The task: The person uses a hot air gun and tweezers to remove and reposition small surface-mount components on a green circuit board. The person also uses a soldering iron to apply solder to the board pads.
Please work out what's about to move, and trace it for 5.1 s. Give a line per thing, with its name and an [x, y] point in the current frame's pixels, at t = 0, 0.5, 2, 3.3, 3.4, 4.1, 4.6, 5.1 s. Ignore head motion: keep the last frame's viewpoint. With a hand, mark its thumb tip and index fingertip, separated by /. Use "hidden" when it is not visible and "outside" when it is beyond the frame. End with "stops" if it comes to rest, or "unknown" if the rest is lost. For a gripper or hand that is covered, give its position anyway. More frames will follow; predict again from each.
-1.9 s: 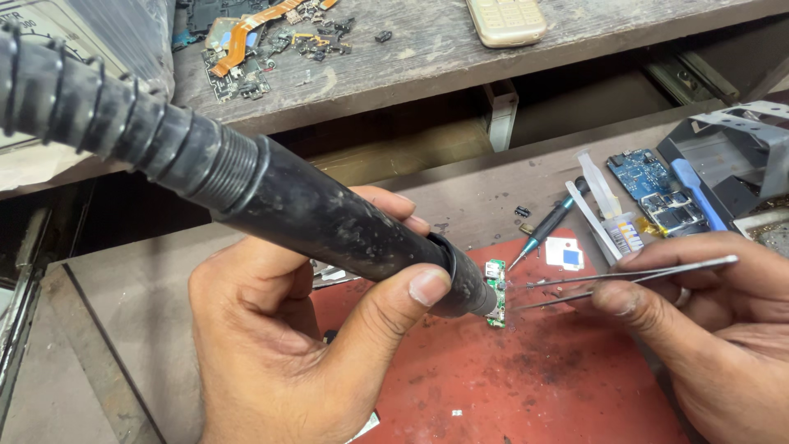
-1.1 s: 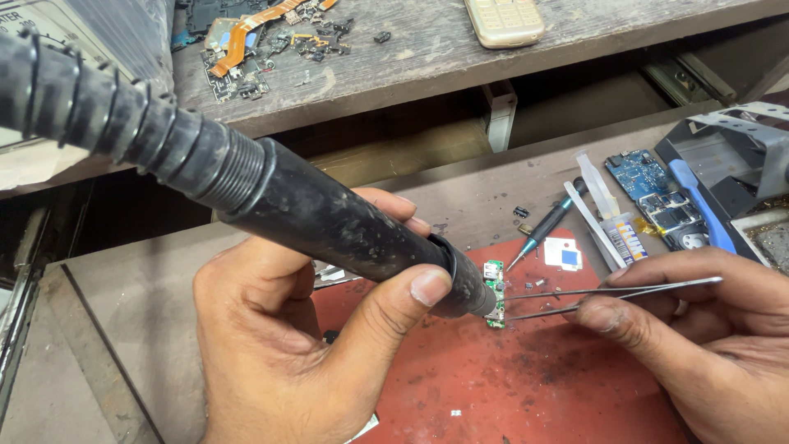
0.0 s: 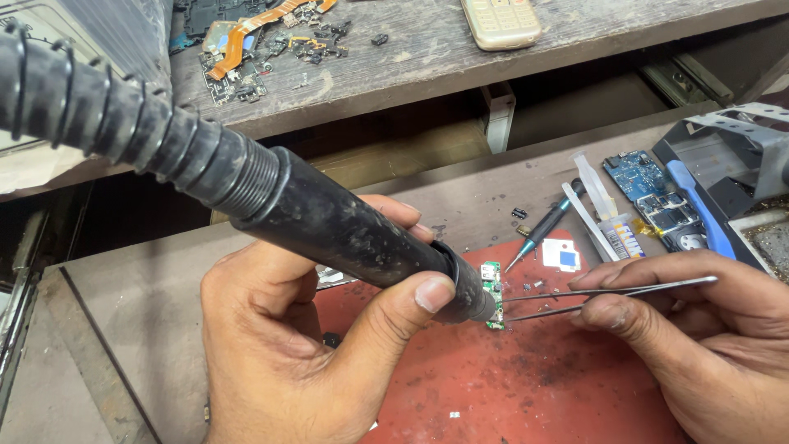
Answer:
metal tweezers: [613, 295] [612, 297] [630, 288] [694, 277] [696, 275] [700, 263] [702, 258] [711, 239]
small metal USB connector: hidden hidden [499, 300] [579, 284] [580, 285] [587, 291] [599, 282] [599, 282]
left hand: [439, 280]/[416, 240] [435, 279]/[416, 240] [428, 277]/[405, 238] [427, 269]/[403, 225] stops
right hand: [603, 298]/[610, 286] [600, 302]/[608, 292] [619, 291]/[631, 281] [707, 260]/[695, 264] [710, 251]/[701, 254] [663, 265]/[681, 244] [693, 244]/[710, 233] [680, 244]/[694, 222]

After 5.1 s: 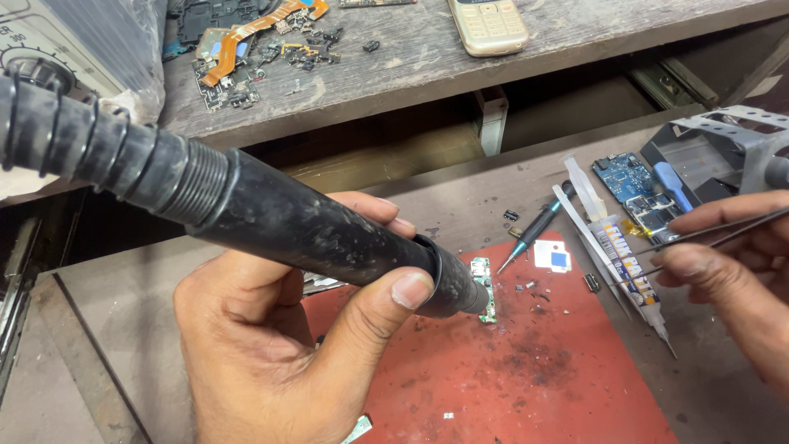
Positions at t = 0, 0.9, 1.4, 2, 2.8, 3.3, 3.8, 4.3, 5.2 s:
metal tweezers: [703, 238] [695, 275] [696, 273] [690, 271] [649, 239] [665, 274] [682, 253] [626, 258] [606, 273]
small green circuit board: [486, 290] [486, 290] [486, 290] [486, 290] [486, 290] [486, 290] [486, 290] [486, 290] [494, 309]
right hand: [672, 244]/[686, 222] [648, 299]/[657, 267] [639, 292]/[651, 268] [632, 285]/[648, 261] [596, 251]/[604, 231] [627, 286]/[636, 262] [629, 266]/[632, 249] [604, 274]/[599, 248] [579, 290]/[573, 269]

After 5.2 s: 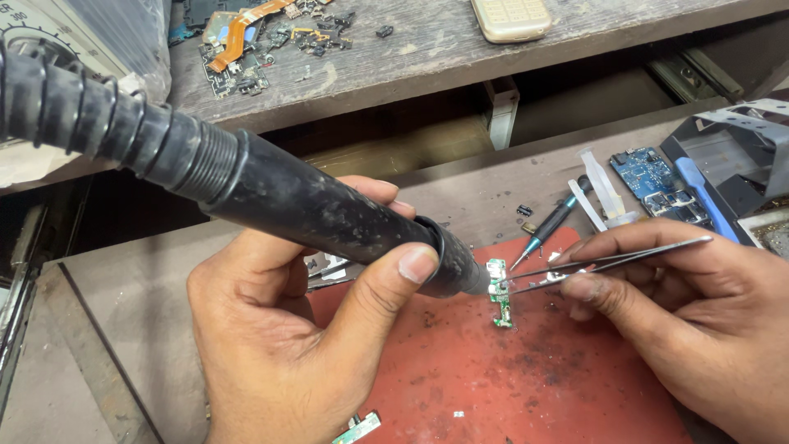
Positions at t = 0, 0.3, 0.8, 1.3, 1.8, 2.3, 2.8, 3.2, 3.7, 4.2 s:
black hot air gun: [316, 210] [324, 213] [328, 214] [330, 213] [322, 211] [324, 213] [330, 217] stops
metal tweezers: [610, 263] [608, 267] [607, 268] [604, 268] [607, 268] [606, 272] [607, 277] stops

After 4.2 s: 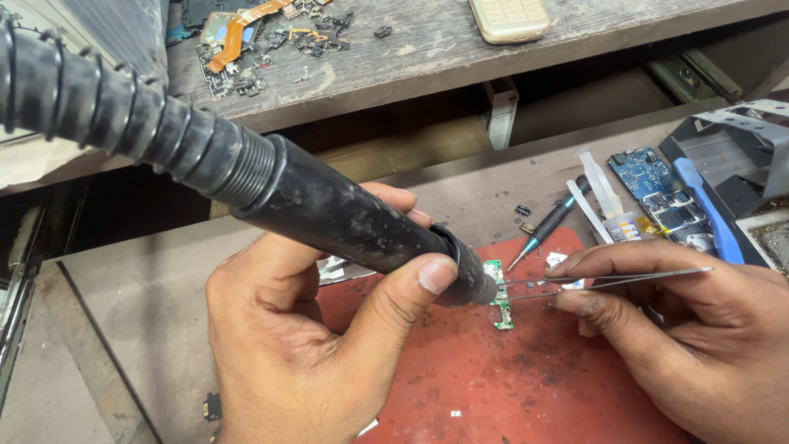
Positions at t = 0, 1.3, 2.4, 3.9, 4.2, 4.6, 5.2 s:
black hot air gun: [337, 216] [334, 215] [335, 217] [329, 227] [333, 229] stops

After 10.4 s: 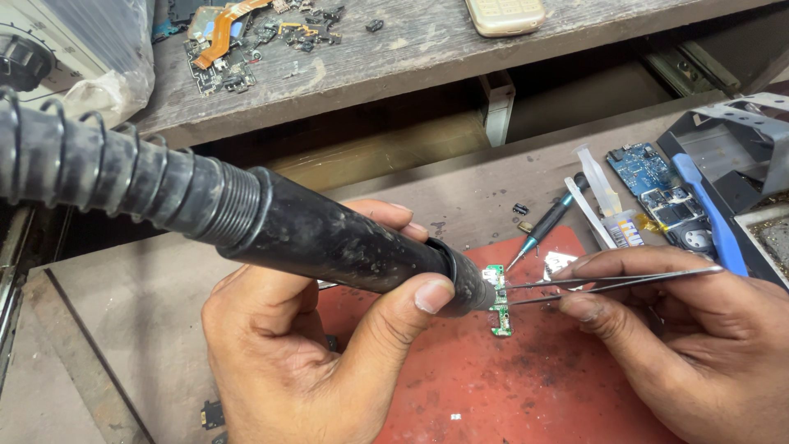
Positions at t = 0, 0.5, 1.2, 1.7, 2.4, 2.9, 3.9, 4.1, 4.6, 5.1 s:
left hand: [436, 278]/[408, 230] [434, 277]/[406, 237] [433, 274]/[405, 226] [433, 275]/[405, 231] [434, 271]/[408, 230] [430, 271]/[398, 224] [425, 276]/[397, 244] [429, 273]/[396, 232] [434, 275]/[402, 224] [433, 278]/[400, 225]

